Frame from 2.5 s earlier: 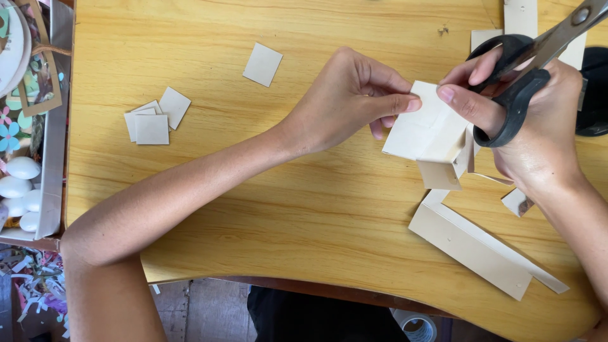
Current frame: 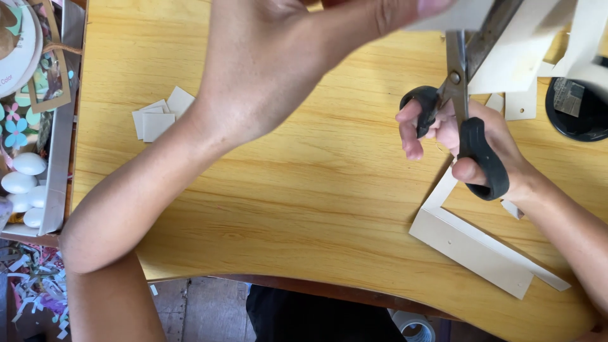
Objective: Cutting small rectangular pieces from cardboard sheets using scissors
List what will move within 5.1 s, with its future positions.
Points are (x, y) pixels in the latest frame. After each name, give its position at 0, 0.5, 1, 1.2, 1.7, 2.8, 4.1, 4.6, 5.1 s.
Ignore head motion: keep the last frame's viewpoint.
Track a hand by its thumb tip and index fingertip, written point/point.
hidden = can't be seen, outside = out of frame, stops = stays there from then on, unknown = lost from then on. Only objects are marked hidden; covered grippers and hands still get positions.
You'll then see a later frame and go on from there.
black-handled scissors: (457, 90) (450, 100) (457, 101) (458, 100) (455, 98) (455, 91) (511, 89) (533, 83) (531, 74)
large cream cardboard sheet with cut-out strips: hidden (527, 53) (520, 85) (521, 86) (519, 85) (518, 67) (420, 31) stops
small cream cardboard rectangle: hidden hidden (463, 33) (465, 34) (462, 35) (455, 35) (458, 89) (451, 99) (455, 92)
right hand: (461, 168)/(452, 152) (425, 180)/(400, 122) (436, 185)/(402, 117) (433, 183)/(403, 115) (426, 179)/(406, 123) (413, 159)/(407, 131) (453, 157)/(458, 160) (460, 113)/(455, 132) (460, 107)/(464, 115)

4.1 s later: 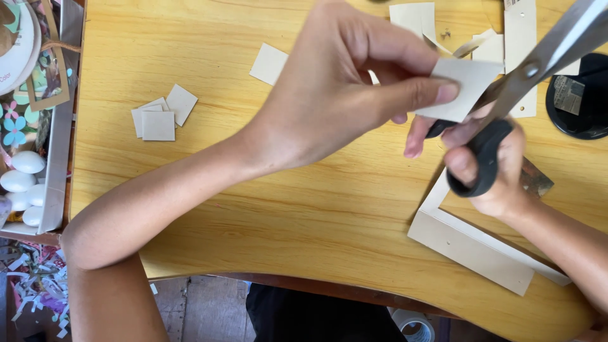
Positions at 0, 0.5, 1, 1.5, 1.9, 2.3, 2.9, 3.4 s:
black-handled scissors: (513, 87) (535, 82) (533, 72) (538, 67) (529, 75) (514, 69) (456, 109) (456, 109)
small cream cardboard rectangle: (461, 87) (453, 97) (457, 91) (464, 82) (456, 91) (454, 47) (462, 53) (465, 57)
left hand: (462, 90)/(455, 112) (449, 101)/(442, 107) (452, 70)/(454, 86) (444, 100)/(451, 106) (459, 100)/(455, 121) (459, 59)/(430, 104) (465, 68)/(461, 88) (468, 70)/(421, 126)
right hand: (455, 156)/(459, 159) (462, 112)/(457, 131) (462, 106)/(465, 114) (467, 97)/(475, 102) (461, 106)/(461, 113) (470, 137)/(427, 111) (418, 185)/(402, 140) (414, 181)/(407, 136)

